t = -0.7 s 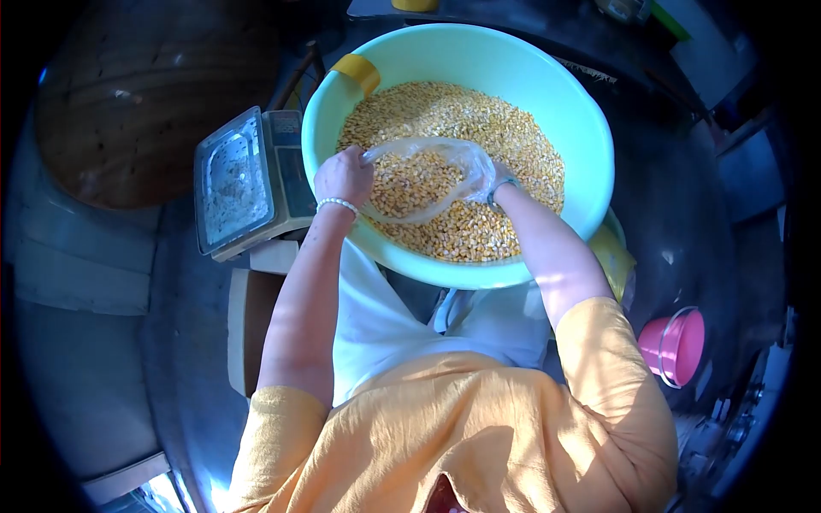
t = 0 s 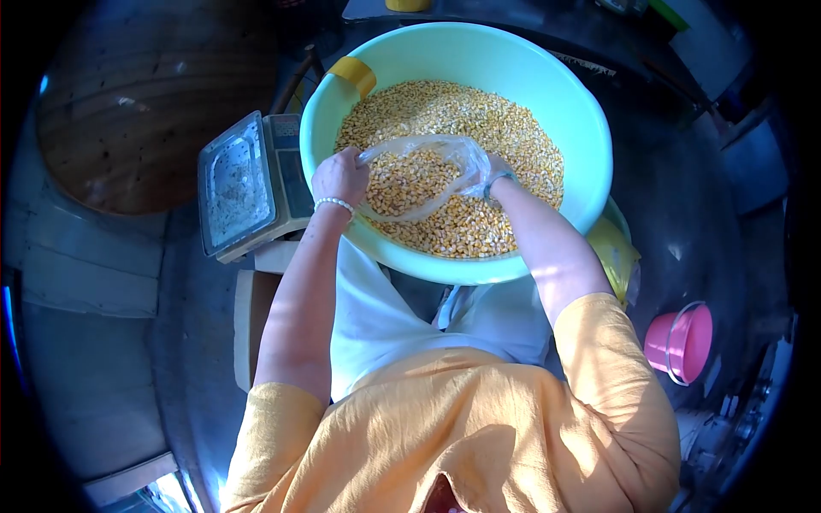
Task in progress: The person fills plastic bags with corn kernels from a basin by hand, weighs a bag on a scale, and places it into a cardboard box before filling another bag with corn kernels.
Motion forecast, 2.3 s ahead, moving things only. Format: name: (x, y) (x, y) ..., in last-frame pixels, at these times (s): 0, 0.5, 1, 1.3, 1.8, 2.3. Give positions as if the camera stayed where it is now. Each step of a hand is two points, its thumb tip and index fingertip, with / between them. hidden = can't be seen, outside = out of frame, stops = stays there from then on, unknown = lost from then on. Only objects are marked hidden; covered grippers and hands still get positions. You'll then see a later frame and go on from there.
right hand: (461, 187)/(472, 171) (477, 123)/(485, 132) (392, 156)/(405, 161) (396, 178)/(398, 179) (433, 198)/(423, 203) (489, 126)/(489, 131)

